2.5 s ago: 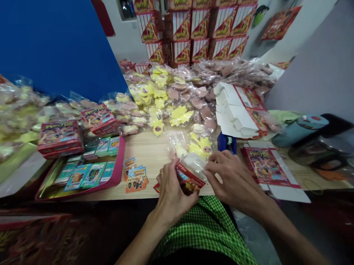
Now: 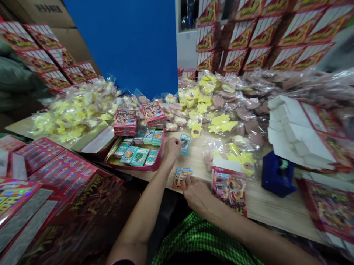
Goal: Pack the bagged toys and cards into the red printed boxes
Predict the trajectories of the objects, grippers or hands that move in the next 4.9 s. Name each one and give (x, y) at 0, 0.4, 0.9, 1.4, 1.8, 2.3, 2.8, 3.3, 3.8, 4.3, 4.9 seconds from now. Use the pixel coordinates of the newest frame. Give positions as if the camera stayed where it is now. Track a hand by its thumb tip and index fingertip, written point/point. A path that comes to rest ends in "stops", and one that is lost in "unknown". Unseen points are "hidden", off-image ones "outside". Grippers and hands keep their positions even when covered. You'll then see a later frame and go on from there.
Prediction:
red printed box: (229, 188) (229, 188) (229, 188) (229, 188) (229, 188) (229, 188) (229, 188) (229, 188) (229, 188) (229, 188) (243, 198)
teal card with orange back: (183, 177) (194, 170) (210, 157) (216, 156) (217, 146) (226, 161) (223, 167) (228, 166) (226, 167) (228, 169) (264, 159)
teal card with green picture: hidden hidden hidden (182, 138) (202, 150) (224, 161) (221, 166) (225, 166) (224, 167) (224, 169) (254, 159)
teal card with round picture: (171, 162) (171, 162) (171, 162) (171, 162) (169, 161) (167, 161) (163, 172) (183, 152) (171, 143) (174, 148) (177, 154)
left hand: (183, 143)/(180, 145) (180, 141)/(175, 141) (180, 142)/(177, 142) (179, 137)/(175, 137) (198, 147)/(194, 150) (161, 188)/(172, 168) (154, 177)/(157, 174) (180, 151)/(175, 158) (166, 144)/(165, 155) (194, 159)/(189, 152) (233, 183)/(228, 177)
right hand: (192, 186)/(185, 182) (206, 175)/(195, 166) (218, 157)/(219, 161) (223, 155)/(226, 162) (221, 145)/(218, 150) (233, 156)/(237, 163) (228, 161)/(233, 169) (232, 160)/(237, 171) (231, 161)/(235, 171) (232, 163)/(235, 173) (269, 155)/(261, 152)

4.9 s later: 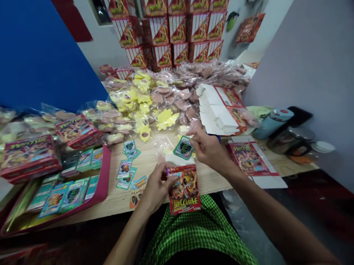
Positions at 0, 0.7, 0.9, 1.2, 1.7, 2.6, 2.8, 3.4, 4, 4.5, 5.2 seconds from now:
red printed box: (184, 188) (168, 169) (169, 169) (169, 168) (170, 171) (180, 169) (190, 168) (192, 168) (194, 171) (194, 172) (189, 172)
teal card with orange back: (184, 148) (171, 163) hidden hidden hidden hidden hidden hidden hidden hidden hidden
teal card with green picture: (184, 148) (171, 163) hidden hidden hidden hidden hidden hidden hidden hidden hidden
left hand: (178, 175)/(174, 172) (163, 175)/(160, 166) (160, 176)/(155, 165) (156, 172)/(154, 159) (163, 177)/(157, 164) (174, 179)/(179, 175) (183, 179)/(188, 176) (183, 180)/(189, 175) (183, 180)/(188, 177) (185, 180)/(189, 178) (185, 181)/(191, 173)
right hand: (193, 140)/(187, 139) (188, 167)/(177, 162) (191, 167)/(183, 161) (190, 167)/(181, 163) (187, 173)/(180, 169) (218, 149)/(215, 147) (216, 151)/(217, 153) (218, 161)/(220, 165) (219, 162)/(218, 166) (217, 177)/(219, 184) (192, 177)/(185, 155)

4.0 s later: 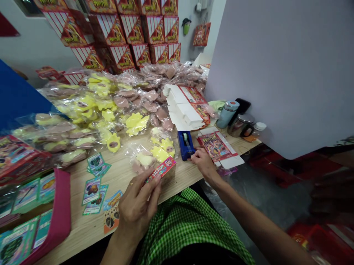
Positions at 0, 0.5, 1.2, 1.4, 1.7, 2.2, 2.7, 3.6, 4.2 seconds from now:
red printed box: (163, 172) (162, 174) (158, 174) (160, 172) (159, 174) (175, 172) (176, 185) (164, 174) (164, 172)
left hand: (156, 183)/(159, 179) (158, 183)/(161, 180) (157, 184)/(161, 175) (157, 183)/(161, 173) (160, 177)/(163, 172) (170, 172)/(166, 171) (163, 186)/(163, 184) (159, 183)/(163, 174) (166, 172)/(164, 169)
right hand: (192, 155)/(192, 160) (188, 170)/(191, 177) (165, 177)/(156, 158) (166, 179)/(159, 155) (165, 178)/(167, 151) (165, 175)/(167, 150) (172, 179)/(166, 145) (166, 173)/(162, 156) (167, 175)/(168, 150)

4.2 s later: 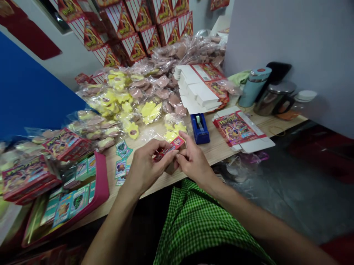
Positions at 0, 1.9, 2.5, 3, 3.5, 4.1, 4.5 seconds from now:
red printed box: (169, 151) (15, 162) stops
red printed box: (238, 129) (238, 129) (238, 129) (237, 126) (248, 109) (171, 170) (169, 180)
left hand: (173, 152)/(172, 149) (124, 175)/(123, 172) (148, 183)/(150, 176) (142, 164)/(144, 160) (188, 135)/(185, 138) (168, 191)/(174, 159) (163, 173)/(164, 168)
right hand: (176, 155)/(177, 132) (197, 156)/(190, 154) (200, 153)/(191, 149) (229, 139)/(227, 130) (267, 114)/(255, 115) (176, 155)/(172, 155) (167, 164)/(167, 161)

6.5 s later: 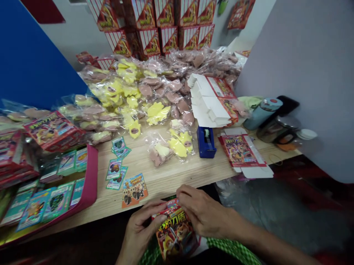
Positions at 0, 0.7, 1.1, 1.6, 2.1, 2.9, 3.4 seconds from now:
red printed box: (176, 230) (174, 171) (176, 173) (174, 169) (172, 169) (168, 171) (186, 183)
left hand: (165, 214)/(168, 207) (169, 182)/(174, 176) (169, 181)/(177, 176) (168, 180)/(171, 176) (167, 179)/(170, 172) (162, 164)/(158, 164) (182, 193)/(182, 181)
right hand: (186, 211)/(179, 216) (211, 144)/(212, 147) (215, 158)/(217, 163) (178, 182)/(170, 155) (170, 179)/(175, 147) (185, 172)/(185, 153) (180, 140)/(182, 137)

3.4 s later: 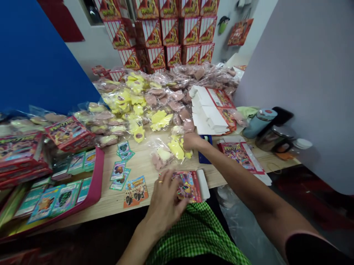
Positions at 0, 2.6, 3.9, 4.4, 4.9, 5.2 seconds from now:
red printed box: (185, 186) (175, 166) (172, 177) (159, 174) (159, 174) (161, 176)
teal card with round picture: (118, 171) (118, 178) (173, 148) hidden hidden hidden
teal card with orange back: (136, 191) (125, 193) (172, 148) hidden hidden hidden
left hand: (181, 196)/(181, 184) (123, 164)/(113, 158) (164, 165)/(161, 166) (145, 171)/(136, 165) (145, 180)/(145, 170) (154, 186)/(151, 176)
right hand: (181, 146)/(183, 143) (148, 180)/(144, 179) (182, 143)/(174, 143) (180, 170)/(172, 165) (179, 171)/(171, 164) (179, 178)/(170, 175)

